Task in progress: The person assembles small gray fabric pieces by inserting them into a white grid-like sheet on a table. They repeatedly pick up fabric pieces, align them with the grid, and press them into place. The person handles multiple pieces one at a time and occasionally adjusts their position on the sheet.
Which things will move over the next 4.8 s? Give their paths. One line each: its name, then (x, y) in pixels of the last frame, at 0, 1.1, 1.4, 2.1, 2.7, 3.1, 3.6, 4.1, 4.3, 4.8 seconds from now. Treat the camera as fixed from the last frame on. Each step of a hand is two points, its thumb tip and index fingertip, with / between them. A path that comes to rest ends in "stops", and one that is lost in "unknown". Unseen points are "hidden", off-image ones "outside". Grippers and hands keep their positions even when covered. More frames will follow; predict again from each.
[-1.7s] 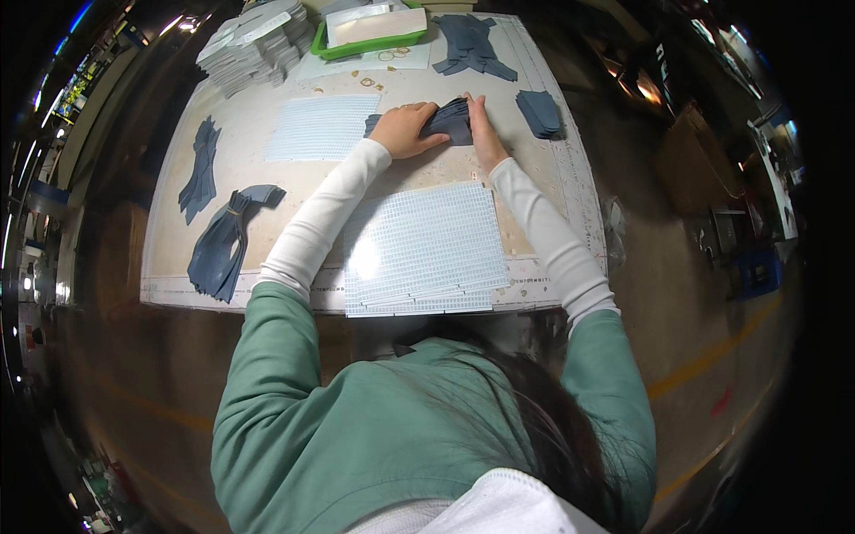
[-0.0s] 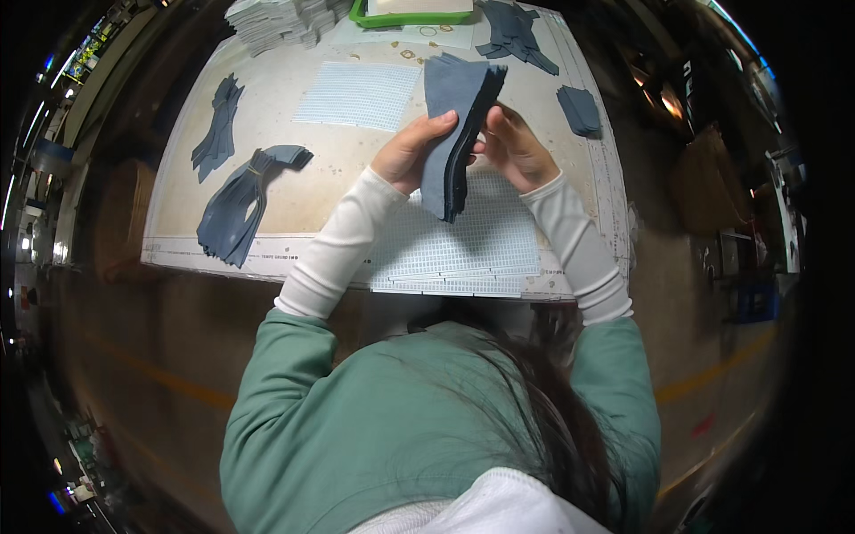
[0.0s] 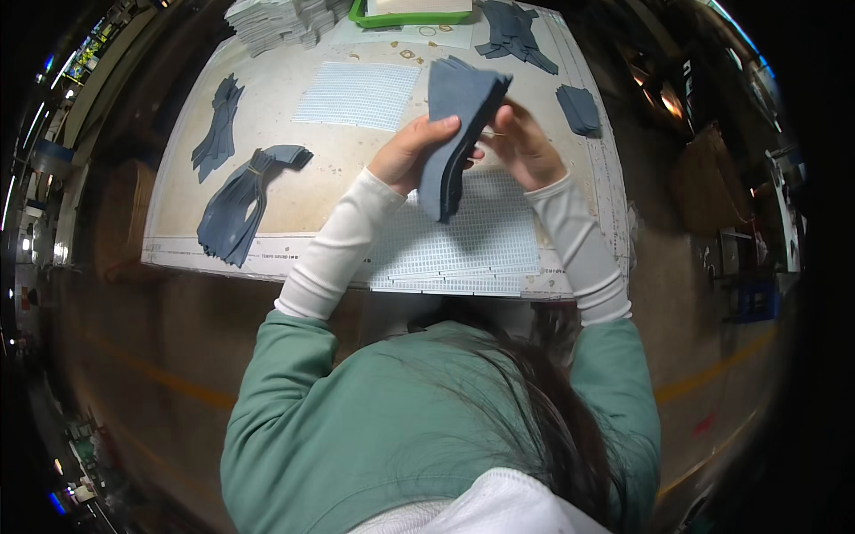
bundle of long blue-gray fabric pieces: (456, 133) (342, 179) (255, 190) (263, 196) stops
stack of short blue-gray fabric pieces: (578, 109) (578, 109) (568, 108) (548, 107) (463, 108) (467, 105) (471, 109) stops
white gridded sticker sheet: (357, 95) (357, 95) (357, 95) (357, 95) (357, 95) (357, 95) (358, 97) (351, 110) (365, 92) (442, 184)
left hand: (449, 118)/(472, 125) (360, 193)/(344, 159) (263, 198)/(248, 182) (457, 110)/(448, 97) (464, 128)/(454, 98) (443, 94)/(434, 77) (379, 93)/(370, 63) (365, 96)/(350, 76) (366, 55)/(365, 48) (455, 126)/(463, 111)
right hand: (506, 106)/(465, 78) (438, 157)/(427, 123) (535, 85)/(529, 72) (531, 97)/(544, 93) (484, 117)/(495, 81) (477, 102)/(477, 88) (492, 98)/(503, 88) (497, 104)/(501, 91) (502, 102)/(503, 92) (515, 106)/(482, 101)

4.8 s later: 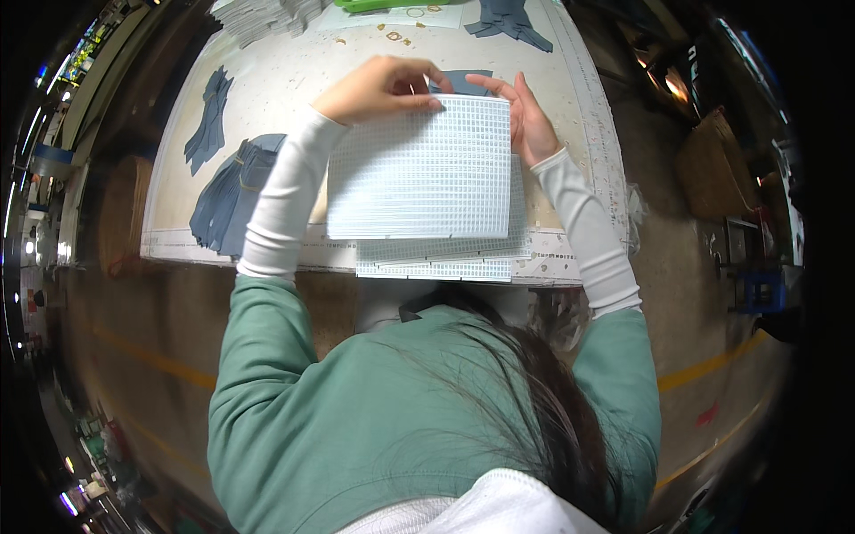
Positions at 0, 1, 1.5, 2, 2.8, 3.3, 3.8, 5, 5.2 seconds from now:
white gridded sticker sheet: (421, 167) (444, 184) (445, 184) (448, 177) (433, 184) (430, 186) (430, 186) (433, 196) (438, 223)
left hand: (438, 106)/(447, 91) (455, 134)/(458, 130) (444, 136)/(439, 134) (368, 132)/(370, 136) (452, 127)/(452, 130) (452, 129)/(454, 132) (452, 129)/(459, 133) (456, 137)/(462, 142) (461, 143)/(467, 127)
right hand: (502, 83)/(469, 80) (479, 128)/(477, 118) (482, 129)/(484, 130) (484, 124)/(485, 126) (486, 126)/(486, 119) (486, 128)/(488, 122) (484, 130)/(477, 100) (484, 133)/(483, 81) (500, 118)/(508, 77)

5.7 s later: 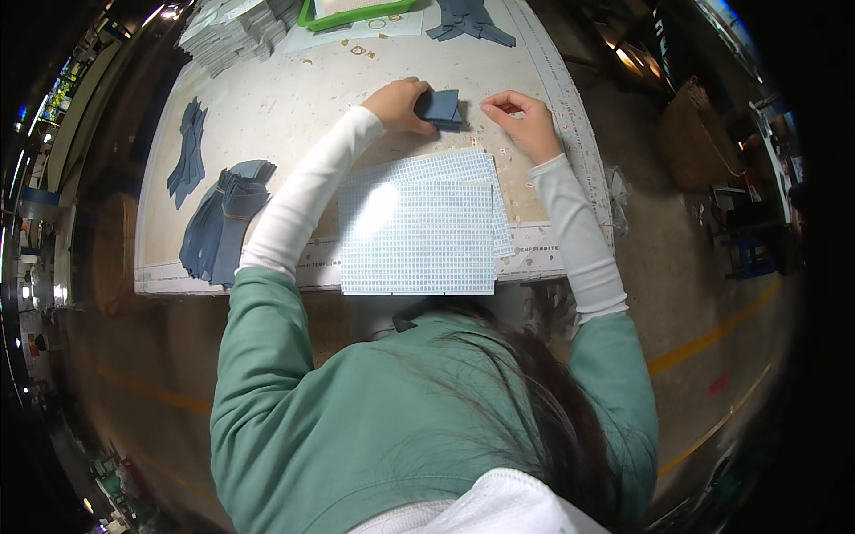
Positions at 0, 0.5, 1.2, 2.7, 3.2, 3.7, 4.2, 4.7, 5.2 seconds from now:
left hand: (431, 133)/(428, 95) (438, 128)/(431, 103) (435, 130)/(432, 109) (429, 115)/(434, 98) (430, 124)/(432, 105) (435, 129)/(435, 101) (430, 121)/(435, 106) (436, 131)/(435, 108) (430, 123)/(433, 107)
right hand: (486, 111)/(483, 107) (451, 111)/(455, 112) (449, 108)/(453, 109) (457, 103)/(450, 86) (462, 103)/(451, 71) (456, 104)/(436, 72) (458, 107)/(444, 76) (456, 113)/(429, 57) (467, 99)/(447, 44)

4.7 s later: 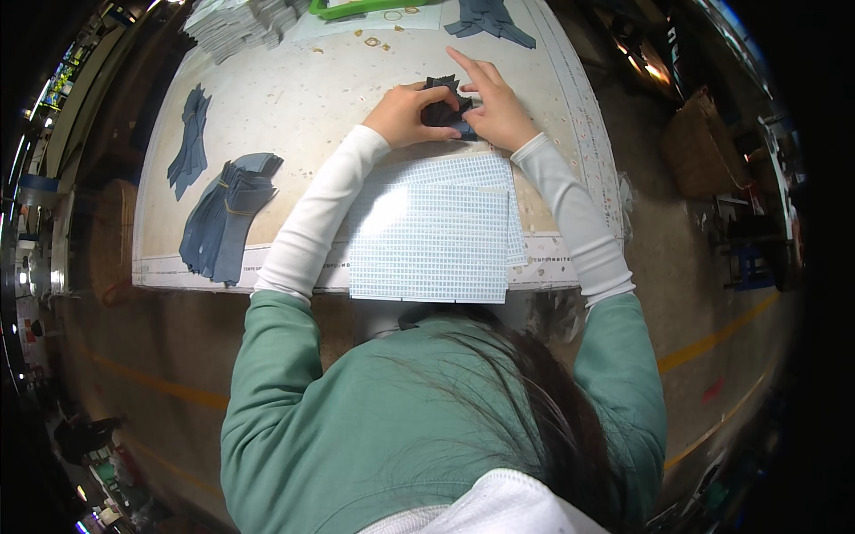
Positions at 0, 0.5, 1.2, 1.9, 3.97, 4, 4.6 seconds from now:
white gridded sticker sheet: (429, 242) (429, 242) (429, 242) (429, 242) (429, 208) (429, 208) (422, 207)
left hand: (451, 130)/(452, 107) (446, 123)/(450, 106) (438, 119)/(443, 100) (440, 205)/(444, 173) (435, 142)/(438, 148) (435, 143)/(439, 148) (445, 151)/(448, 148)
right hand: (472, 113)/(449, 54) (485, 99)/(469, 41) (473, 90)/(472, 70) (515, 83)/(528, 57) (461, 138)/(451, 92) (462, 137)/(454, 89) (459, 138)/(464, 86)

